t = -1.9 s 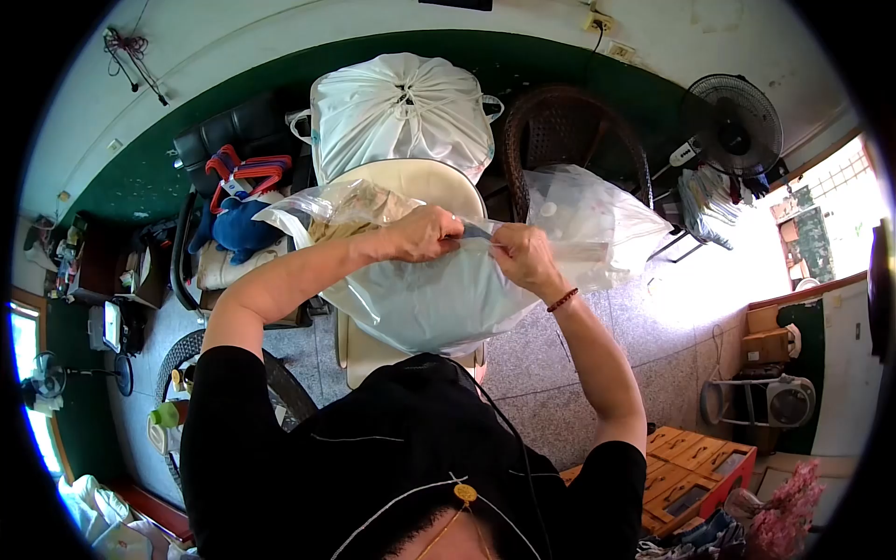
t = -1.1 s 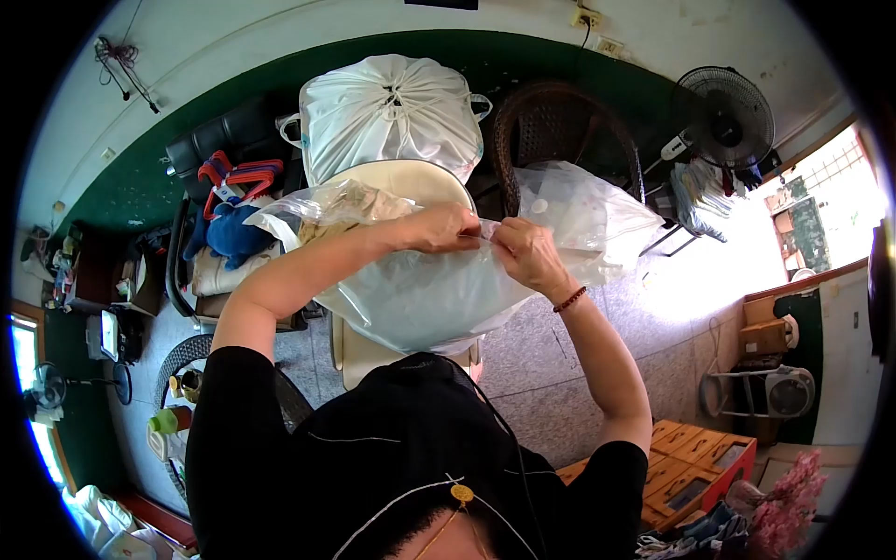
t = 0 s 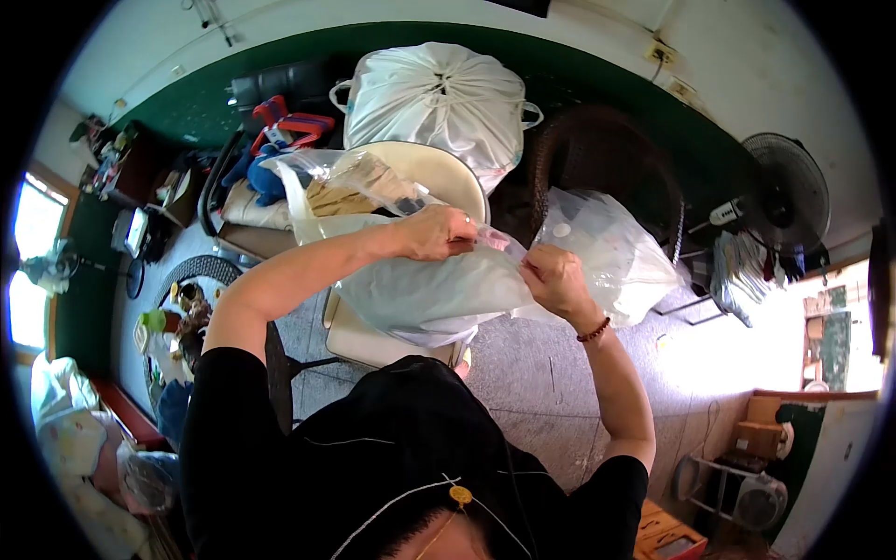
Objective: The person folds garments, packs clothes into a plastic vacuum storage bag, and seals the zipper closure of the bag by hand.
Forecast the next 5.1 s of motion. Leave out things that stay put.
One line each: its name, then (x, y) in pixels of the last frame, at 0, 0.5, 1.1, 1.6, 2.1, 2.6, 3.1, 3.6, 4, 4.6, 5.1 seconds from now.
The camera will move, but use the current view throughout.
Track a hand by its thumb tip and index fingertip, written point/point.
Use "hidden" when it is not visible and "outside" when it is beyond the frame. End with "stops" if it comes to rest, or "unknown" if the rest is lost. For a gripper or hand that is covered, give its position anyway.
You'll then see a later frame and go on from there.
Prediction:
clear plastic vacuum storage bag filled with clothes: (426, 283) (405, 280) (387, 274) (341, 276) (321, 268) (339, 257) (354, 238) (368, 244) (363, 243) (365, 246) (368, 248)
left hand: (465, 251)/(469, 242) (472, 252)/(483, 247) (436, 238)/(439, 229) (340, 227)/(336, 221) (352, 204)/(355, 194) (358, 183)/(357, 182) (335, 189)/(337, 185) (385, 207)/(385, 199) (382, 204)/(378, 197) (390, 209)/(387, 200) (390, 208)/(390, 203)
right hand: (525, 269)/(530, 266) (510, 259)/(512, 258) (548, 283)/(552, 281) (357, 201)/(361, 186) (343, 180)/(360, 180) (366, 208)/(384, 192) (398, 211)/(406, 207) (400, 214)/(409, 214) (395, 210)/(404, 207) (404, 211)/(405, 205) (418, 217)/(423, 213)

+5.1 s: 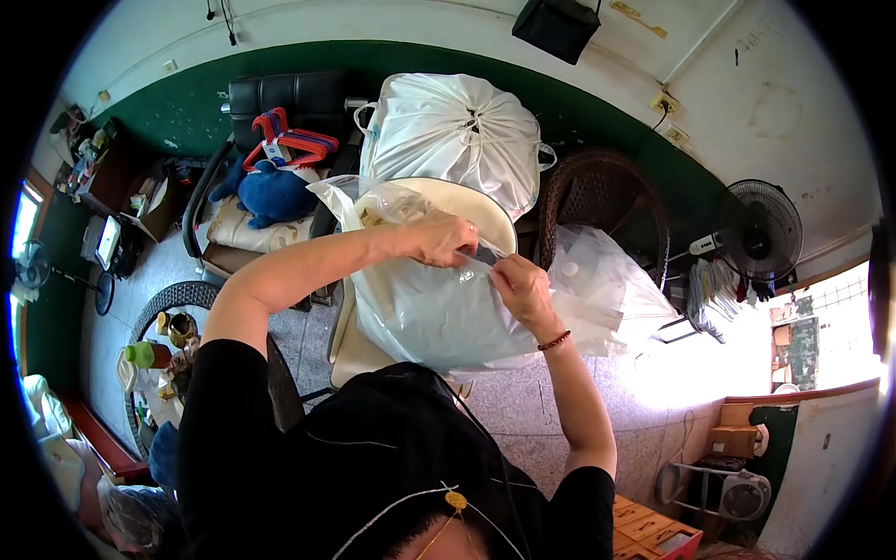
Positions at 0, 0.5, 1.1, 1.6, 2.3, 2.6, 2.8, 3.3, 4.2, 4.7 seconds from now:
clear plastic vacuum storage bag filled with clothes: (440, 301) (444, 302) (447, 303) (454, 304) (461, 307) (461, 309) (450, 307) (422, 294) stops
left hand: (465, 261)/(462, 255) (471, 267)/(468, 260) (478, 272)/(474, 265) (486, 276)/(488, 270) (509, 281)/(506, 278) (511, 281)/(507, 276) (510, 279)/(507, 276) (370, 254)/(372, 233) (384, 214)/(369, 205) (402, 213)/(401, 192)
right hand: (496, 272)/(500, 268) (515, 281)/(516, 276) (495, 274)/(503, 273) (538, 293)/(538, 284) (560, 300)/(562, 296) (557, 300)/(557, 292) (535, 296)/(540, 292) (464, 273)/(467, 245) (466, 248)/(472, 250) (468, 252)/(475, 254)

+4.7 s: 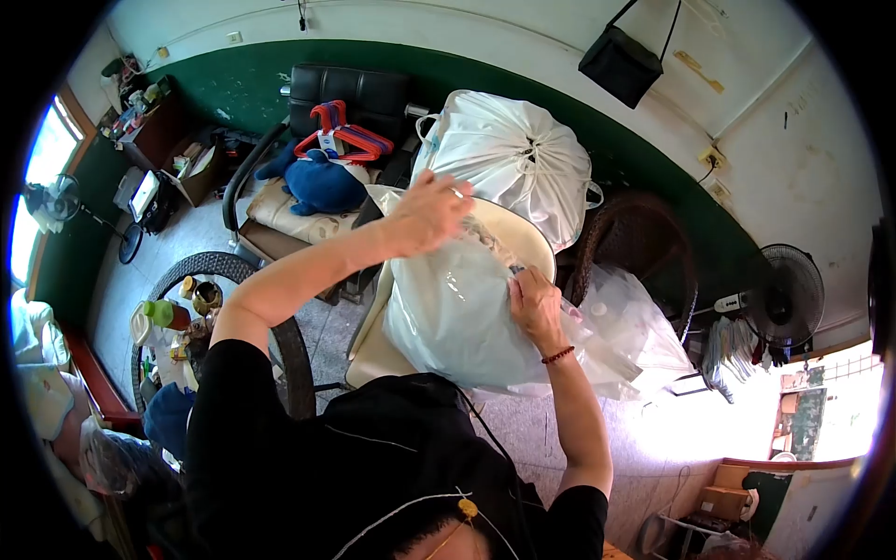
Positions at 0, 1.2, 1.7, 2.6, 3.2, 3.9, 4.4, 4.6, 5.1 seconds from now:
left hand: (460, 232)/(464, 211) (486, 270)/(484, 263) (491, 274)/(494, 267) (480, 272)/(480, 264) (473, 270)/(477, 262) (468, 270)/(467, 260) (472, 266)/(472, 258) (463, 260)/(465, 253) (457, 262)/(467, 248)
right hand: (514, 280)/(521, 283) (521, 286)/(526, 287) (511, 282)/(514, 275) (502, 281)/(501, 274) (493, 280)/(492, 275) (491, 276)/(494, 271) (491, 269)/(494, 266) (492, 267)/(493, 264) (474, 262)/(476, 255)

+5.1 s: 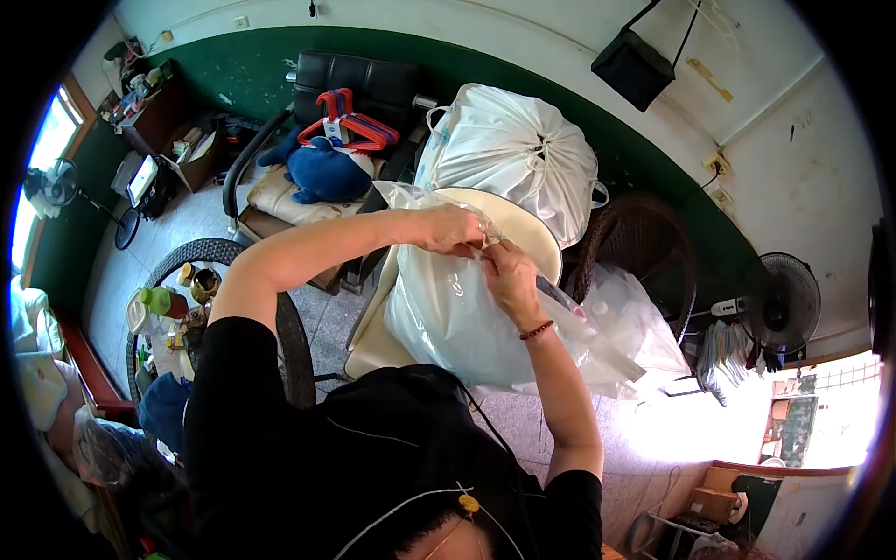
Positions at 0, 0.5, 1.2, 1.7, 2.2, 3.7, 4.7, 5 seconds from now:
clear plastic vacuum storage bag filled with clothes: (465, 305) (458, 290) (450, 299) (455, 300) (453, 296) (442, 292) (433, 292) (432, 293)
left hand: (470, 257)/(480, 244) (400, 196)/(412, 191) (456, 240)/(467, 227) (462, 241)/(459, 230) (460, 237)/(459, 228) (443, 223)/(444, 216) (419, 205)/(420, 200) (422, 204)/(421, 199)
right hand: (487, 258)/(489, 251) (497, 257)/(499, 250) (503, 266)/(502, 260) (496, 253)/(499, 248) (486, 248)/(490, 244) (467, 232)/(470, 228) (448, 216)/(450, 219) (446, 211)/(450, 210)

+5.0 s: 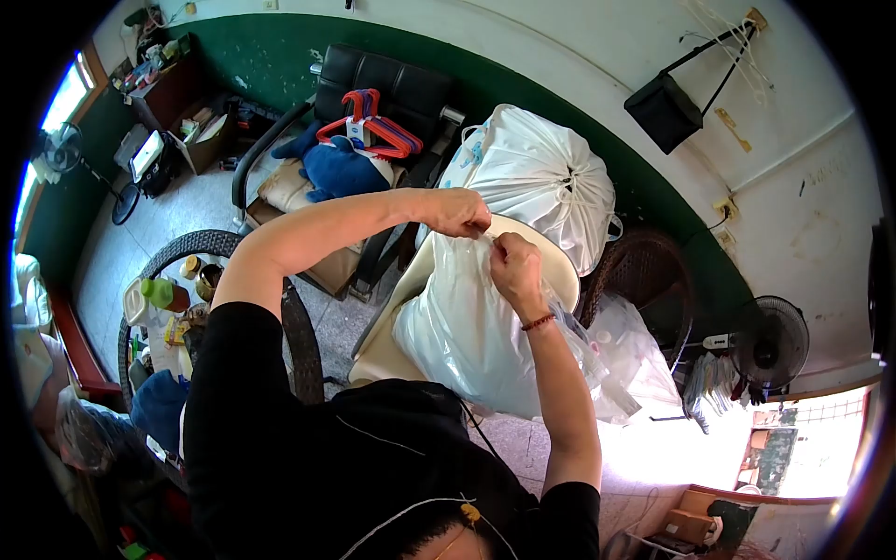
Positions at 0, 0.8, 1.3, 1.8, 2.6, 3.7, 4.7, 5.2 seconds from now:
clear plastic vacuum storage bag filled with clothes: (473, 325) (469, 323) (461, 325) (461, 324) (471, 327) (477, 325) (498, 336) (502, 336)
left hand: (472, 236)/(470, 230) (442, 218)/(447, 208) (432, 220)/(434, 210) (444, 212)/(445, 206) (477, 247)/(474, 241) (464, 241)/(468, 234) (504, 273)/(504, 269) (532, 295)/(533, 289)
right hand: (494, 246)/(498, 245) (486, 238)/(488, 234) (462, 223)/(464, 220) (458, 215)/(462, 215) (504, 264)/(505, 258) (526, 283)/(528, 275) (530, 296)/(538, 299) (549, 310)/(548, 305)

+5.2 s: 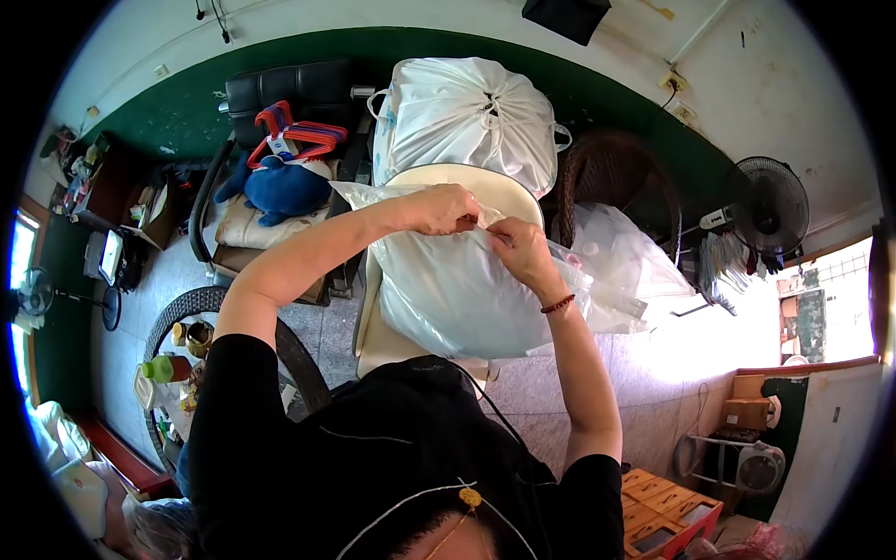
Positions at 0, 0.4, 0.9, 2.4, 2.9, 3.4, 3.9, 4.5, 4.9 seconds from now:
left hand: (471, 229)/(471, 222) (467, 228)/(464, 224) (492, 239)/(487, 231) (499, 242)/(495, 235) (489, 237)/(491, 234) (454, 227)/(458, 220) (457, 226)/(456, 220) (438, 220)/(441, 213) (417, 213)/(422, 204)
right hand: (494, 238)/(493, 233) (488, 233)/(491, 228) (509, 241)/(512, 237) (516, 247)/(519, 242) (531, 256)/(537, 252) (498, 246)/(503, 227) (476, 232)/(483, 229) (456, 223)/(455, 214) (456, 223)/(458, 217)

